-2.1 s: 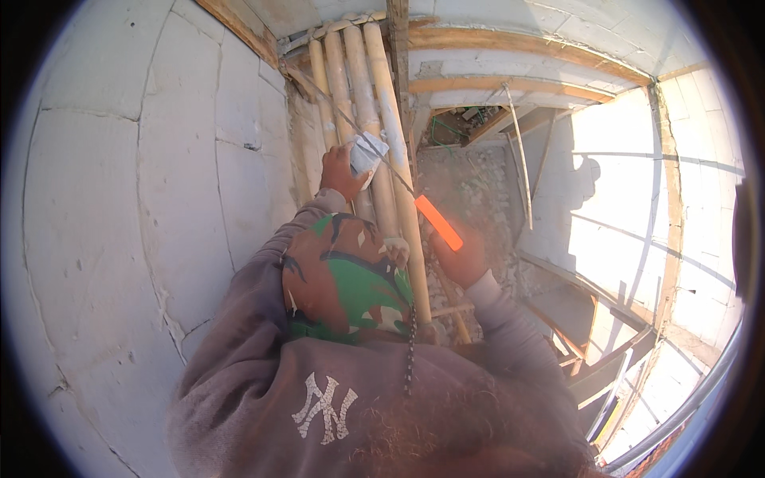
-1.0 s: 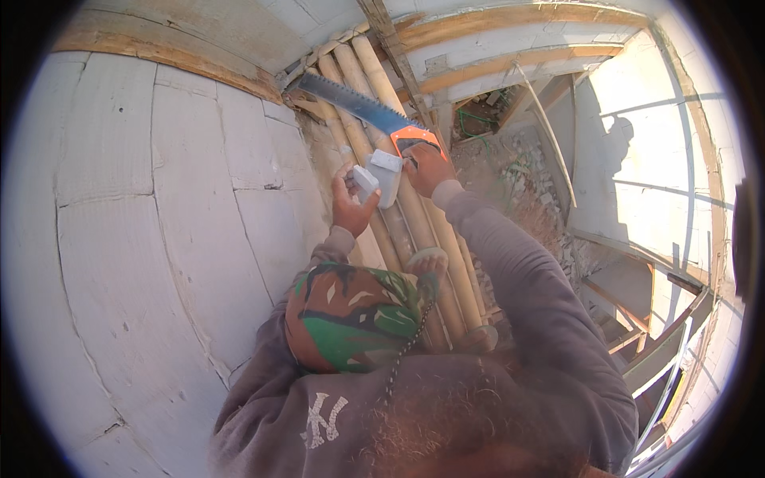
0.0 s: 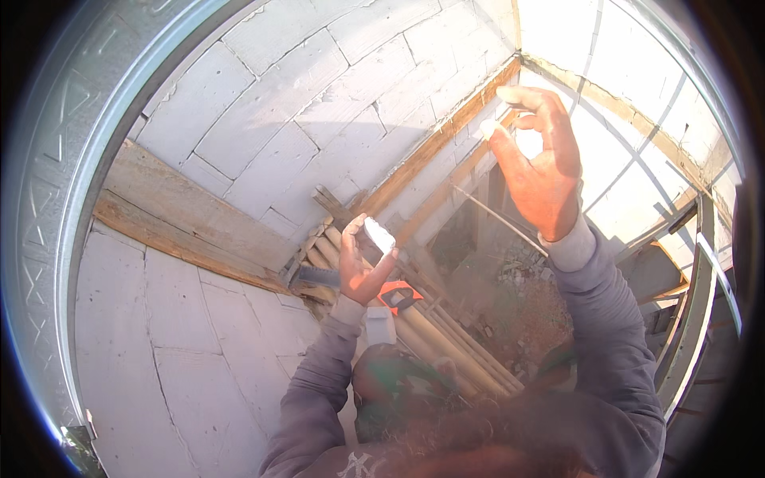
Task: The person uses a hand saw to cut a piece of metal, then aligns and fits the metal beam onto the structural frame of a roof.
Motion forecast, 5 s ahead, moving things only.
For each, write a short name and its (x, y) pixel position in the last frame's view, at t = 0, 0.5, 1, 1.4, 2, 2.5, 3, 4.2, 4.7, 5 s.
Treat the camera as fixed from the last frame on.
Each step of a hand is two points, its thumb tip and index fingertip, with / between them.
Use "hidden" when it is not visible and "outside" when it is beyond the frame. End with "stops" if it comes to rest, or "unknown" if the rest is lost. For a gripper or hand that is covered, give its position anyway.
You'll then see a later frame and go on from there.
small white concrete shim: (377, 237) hidden hidden hidden hidden hidden (219, 400) (138, 413) (127, 415) (127, 416)
long silver steel channel beam: (90, 155) (90, 155) (90, 155) (90, 155) (90, 155) (90, 155) (165, 350) (103, 387) (107, 393) (101, 387)
left hand: (396, 251)/(367, 216) (355, 224)/(323, 198) (479, 248)/(453, 226) (552, 326)/(508, 280) (263, 452)/(265, 390) unknown

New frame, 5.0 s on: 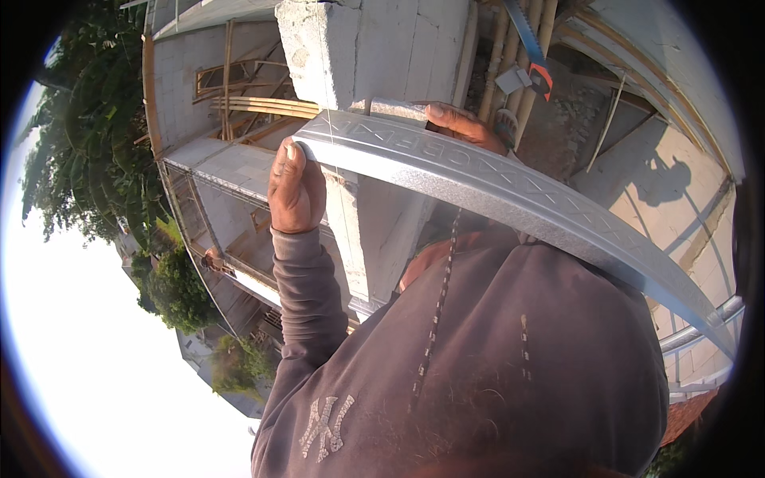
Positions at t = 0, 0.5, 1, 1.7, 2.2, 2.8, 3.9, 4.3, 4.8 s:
small white concrete shim: (398, 110) (390, 111) (381, 111) (368, 109) (361, 108) (358, 106) stops
right hand: (433, 105)/(408, 122) (429, 107)/(412, 126) (418, 113)/(401, 131) (396, 123)/(380, 126) (388, 119)/(374, 119) (381, 120)/(372, 115) (377, 119)/(369, 117) (374, 118)/(369, 114) (387, 110)/(380, 110)

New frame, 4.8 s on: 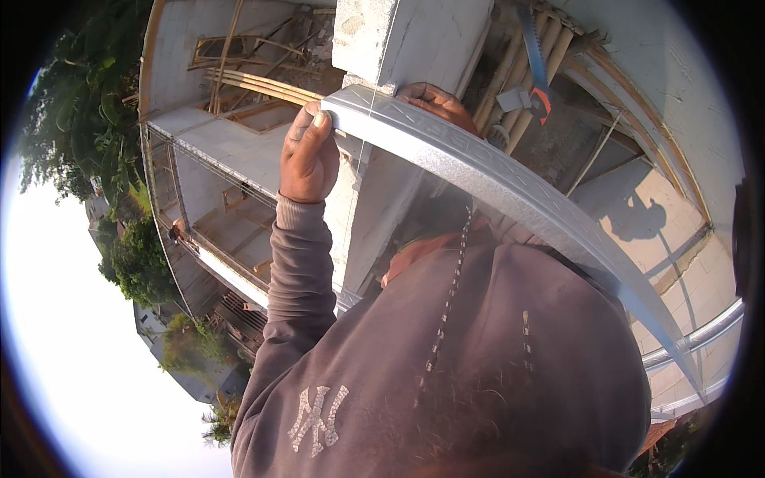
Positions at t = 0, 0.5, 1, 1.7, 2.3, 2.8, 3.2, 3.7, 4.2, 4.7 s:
long silver steel channel beam: (526, 197) (530, 214) (529, 224) (597, 158) stops
left hand: (317, 120)/(332, 105) (314, 116)/(328, 106) (275, 113)/(308, 91) (293, 101)/(304, 91) (288, 107)/(305, 102) (324, 90)/(328, 84) (327, 102)/(324, 83) (330, 105)/(330, 83) (316, 118)/(322, 91) (338, 111)/(341, 89)
right hand: (406, 100)/(398, 99) (401, 94)/(396, 96) (436, 111)/(436, 110) (519, 145)/(523, 141) (520, 138)/(526, 130) (522, 109)/(526, 94) (518, 103)/(524, 92) (518, 106)/(521, 103) (529, 155)/(533, 152) (538, 180)/(542, 171)

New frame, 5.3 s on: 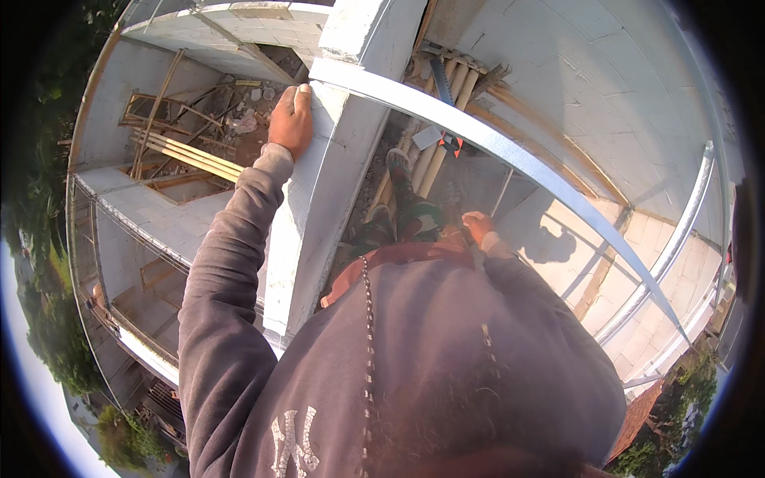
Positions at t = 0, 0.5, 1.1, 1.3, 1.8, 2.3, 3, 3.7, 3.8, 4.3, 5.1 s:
small white concrete shim: (361, 62) (361, 62) (361, 62) (361, 62) (368, 70) (358, 75) (359, 73) (359, 73) (359, 73) (352, 81) (355, 83)
long silver steel channel beam: (526, 164) (526, 164) (526, 164) (526, 164) (420, 251) (417, 251) (416, 250) (420, 251) (421, 251) (432, 232) (485, 211)
left hand: (304, 87)/(306, 95) (314, 84)/(317, 74) (287, 123)/(289, 102) (279, 139)/(280, 126) (276, 147)/(270, 138) (274, 147)/(268, 138) (282, 160)/(277, 139) (265, 148)/(260, 138) (261, 149)/(258, 139) (272, 139)/(273, 129) (321, 74)/(330, 89)
right hand: (464, 218)/(462, 214) (473, 232)/(474, 232) (459, 166)/(437, 166) (433, 120)/(399, 129) (397, 91)/(366, 95) (379, 98)/(358, 102) (381, 96)/(356, 98) (382, 96)/(354, 95) (382, 96)/(354, 96) (364, 89)/(355, 101) (361, 85)/(363, 101)

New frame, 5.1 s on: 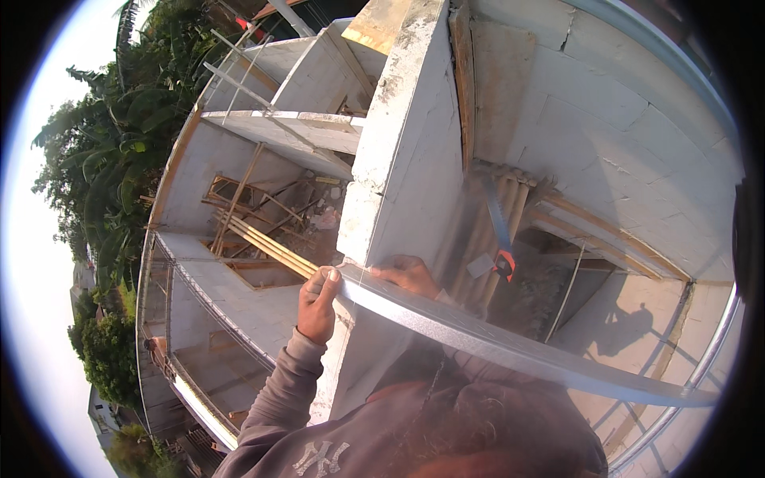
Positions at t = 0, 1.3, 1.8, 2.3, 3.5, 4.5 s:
small white concrete shim: (368, 269) (507, 352) (509, 366) (502, 376) hidden outside
long silver steel channel beam: (508, 349) (521, 359) (525, 369) (576, 326) stops
left hand: (335, 272)/(344, 281) (335, 260)/(351, 267) (307, 262)/(334, 259) (310, 261)/(328, 247) (332, 216)/(337, 201) (484, 380)/(481, 367)
right hand: (373, 269)/(379, 278) (509, 357)/(514, 352) (509, 376)/(517, 368) (511, 380)/(512, 384) outside outside

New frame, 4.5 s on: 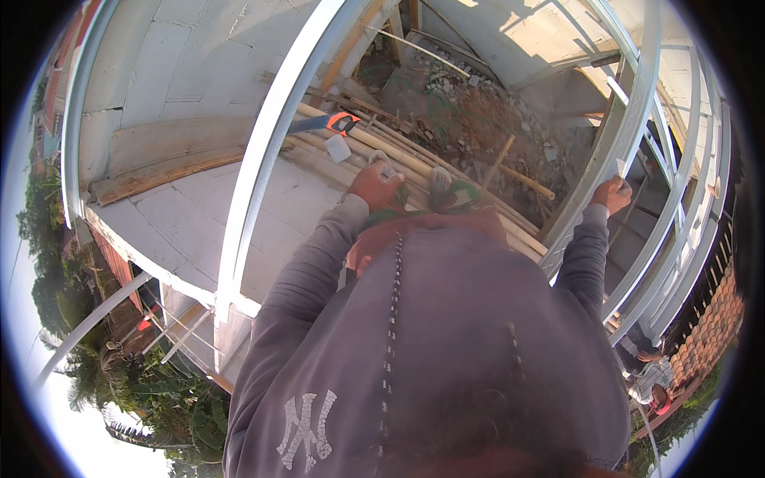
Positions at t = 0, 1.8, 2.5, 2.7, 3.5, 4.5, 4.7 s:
small white concrete shim: (620, 168) (456, 60) (354, 135) (349, 136) (342, 140) stops
left hand: (398, 176)/(388, 176) (345, 156)/(332, 141) (353, 152)/(334, 142) (343, 147)/(334, 144) stops
right hand: (618, 176)/(621, 180) (454, 65)/(456, 56) (360, 139)/(359, 134) (354, 138)/(353, 134) (349, 146)/(349, 138) stops

